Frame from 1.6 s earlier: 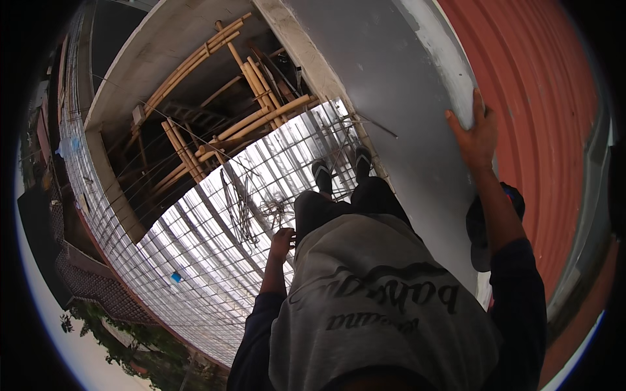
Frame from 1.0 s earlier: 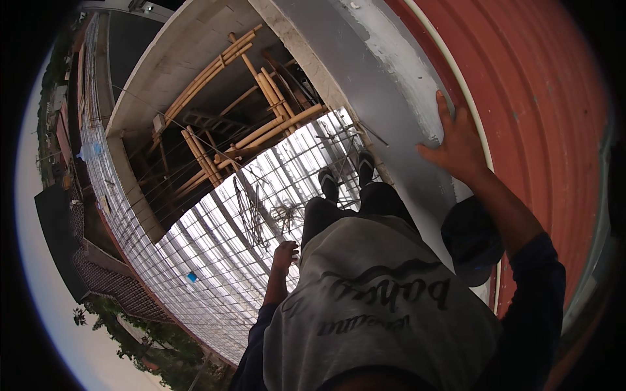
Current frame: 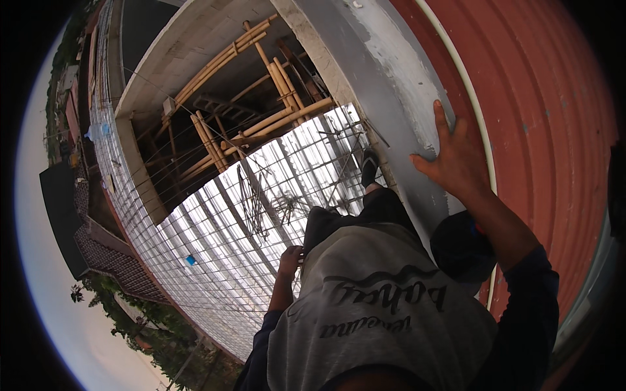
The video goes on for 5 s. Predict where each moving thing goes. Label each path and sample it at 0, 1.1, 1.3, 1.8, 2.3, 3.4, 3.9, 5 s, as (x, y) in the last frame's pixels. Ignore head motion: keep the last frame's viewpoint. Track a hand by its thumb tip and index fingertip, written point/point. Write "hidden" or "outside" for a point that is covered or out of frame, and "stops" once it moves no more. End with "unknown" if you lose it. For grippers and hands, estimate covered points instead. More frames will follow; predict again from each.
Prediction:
long steel rebar rod: (378, 134) (378, 134) (378, 134) (378, 134) (378, 134) (370, 126) (364, 122) (373, 118)
shorter steel rebar rod: hidden hidden hidden hidden hidden (368, 132) (372, 133) (369, 119)
left hand: (299, 247)/(302, 247) (290, 242)/(291, 241) (291, 243)/(289, 243) (303, 252)/(300, 252) (306, 280)/(311, 273) (336, 162)/(334, 155) (366, 135)/(366, 127) (363, 125)/(370, 116)
right hand: (420, 161)/(442, 105) (428, 147)/(451, 96) (431, 144)/(454, 95) (348, 195)/(353, 183) (367, 203)/(374, 205) (373, 129)/(376, 128) (366, 121)/(370, 121) (370, 121)/(372, 127)

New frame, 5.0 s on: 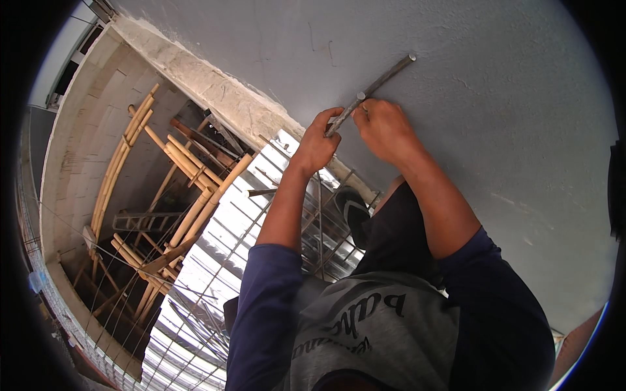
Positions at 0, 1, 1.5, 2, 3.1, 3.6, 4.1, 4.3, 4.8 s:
long steel rebar rod: (377, 85) (362, 90) (356, 89) (388, 105) (390, 186) (370, 105) (362, 106) (359, 97) (362, 104)
left hand: (336, 135)/(338, 112) (336, 141)/(332, 119) (335, 140)/(330, 113) (335, 149)/(329, 120) (329, 146)/(331, 144) (328, 147)/(326, 143) (329, 146)/(330, 122) stops
right hand: (359, 109)/(365, 123) (353, 106)/(351, 110) (351, 108)/(352, 111) (368, 114)/(365, 115) (380, 189)/(379, 180) (355, 117)/(359, 120) (351, 117)/(354, 121) (348, 113)/(350, 116) (349, 118)/(354, 119)

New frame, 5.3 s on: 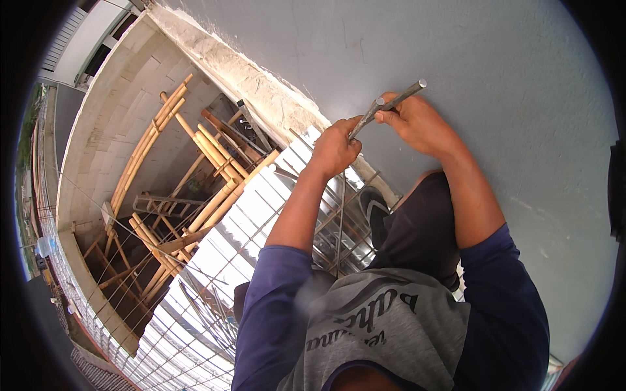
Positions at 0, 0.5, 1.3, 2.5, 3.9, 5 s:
long steel rebar rod: (389, 105) (390, 109) (358, 127) stops
shorter steel rebar rod: (362, 122) (355, 129) (305, 162) stops
metal pincers with orange-tipped handles: hidden hidden hidden (281, 337) (285, 341) (259, 304)
left hand: (355, 143)/(360, 118) (354, 139)/(356, 123) (194, 288)/(195, 281) (287, 311)/(289, 324) (297, 328)/(290, 328) (253, 303)/(256, 305)
right hand: (380, 114)/(381, 116) (389, 112)/(391, 116) (395, 114)/(410, 107) (340, 176)/(343, 159) (325, 196)/(323, 183) (289, 264)/(265, 248)

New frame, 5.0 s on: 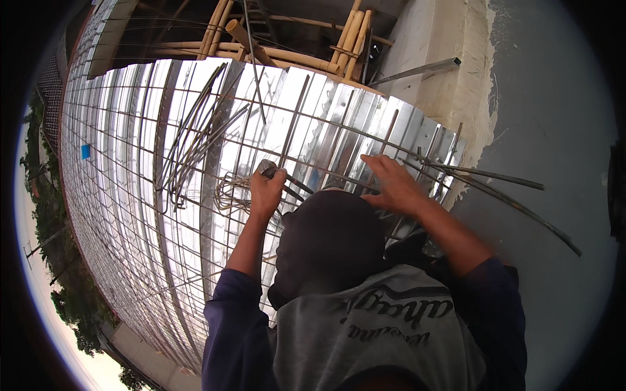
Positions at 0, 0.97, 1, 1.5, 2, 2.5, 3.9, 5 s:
metal pincers with orange-tipped handles: (284, 182) (382, 175) (382, 175) stops
bundle of thin tie wires: hidden (269, 204) (267, 205) (201, 235) (246, 64) (366, 50) (210, 96) (280, 85)
left hand: (281, 174)/(279, 178) (278, 203)/(266, 211) (276, 204)/(266, 211) (206, 228)/(210, 230) (229, 29)/(255, 37) (367, 2)/(387, 17) (197, 76)/(206, 79) (270, 51)/(286, 56)
right hand: (368, 196)/(371, 159) (391, 201)/(396, 188) (392, 201)/(397, 188) (392, 197)/(397, 189) (429, 177)/(429, 142) (460, 193)/(469, 177) (565, 233)/(557, 233) (448, 169)/(428, 163)

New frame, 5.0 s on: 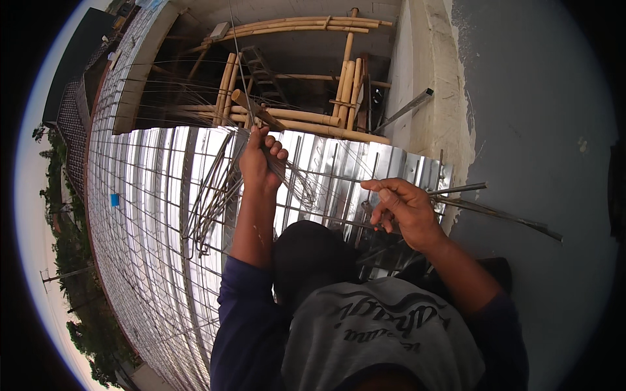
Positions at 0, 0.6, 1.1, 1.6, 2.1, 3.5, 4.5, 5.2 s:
bundle of thin tie wires: (264, 152) (238, 166) (205, 247) (231, 247) hidden hidden hidden hidden
strand of thin tie wire: (347, 179) (339, 242) (388, 196) (370, 169) (350, 177) (426, 133) (432, 149) (424, 159)
left hand: (251, 128)/(264, 130) (227, 145)/(232, 151) (204, 243)/(206, 248) (239, 257)/(234, 265) (336, 111)/(353, 115) (381, 146)/(376, 151) (418, 153)/(417, 163) (421, 156)/(425, 165)
right hand: (382, 193)/(369, 192) (352, 248)/(351, 244) (400, 224)/(385, 212) (393, 195)/(376, 189) (372, 192)/(354, 188) (476, 130)/(459, 115) (468, 145)/(457, 124) (431, 165)/(429, 135)

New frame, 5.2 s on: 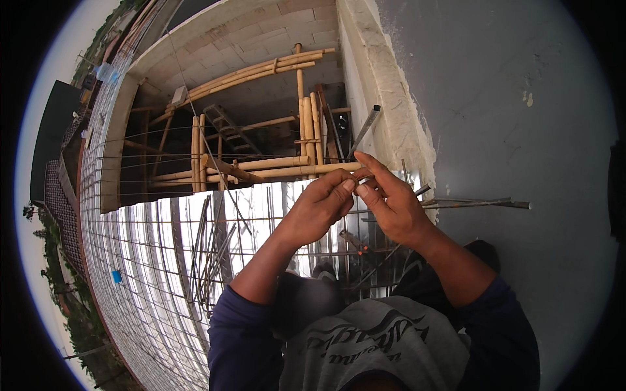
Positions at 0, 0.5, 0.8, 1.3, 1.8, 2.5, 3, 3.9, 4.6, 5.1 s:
strand of thin tie wire: (357, 184) (356, 186) (354, 182) (349, 184) (343, 193) (327, 210) (327, 211) (318, 217) (324, 219) (329, 218)
left hand: (352, 183)/(362, 188) (349, 190)/(352, 201) (346, 184)/(348, 194) (343, 186)/(345, 198) (334, 191)/(334, 200) (323, 208)/(324, 215) (320, 208)/(320, 214) (312, 217)/(308, 225) (315, 216)/(314, 225) (320, 222)/(315, 230)
right hand: (363, 188)/(358, 160) (365, 183)/(359, 188) (364, 178)/(360, 186) (360, 184)/(359, 183) (350, 199)/(351, 194) (340, 215)/(348, 213) (336, 222)/(340, 208) (326, 232)/(337, 231) (341, 230)/(342, 226) (342, 220)/(345, 221)

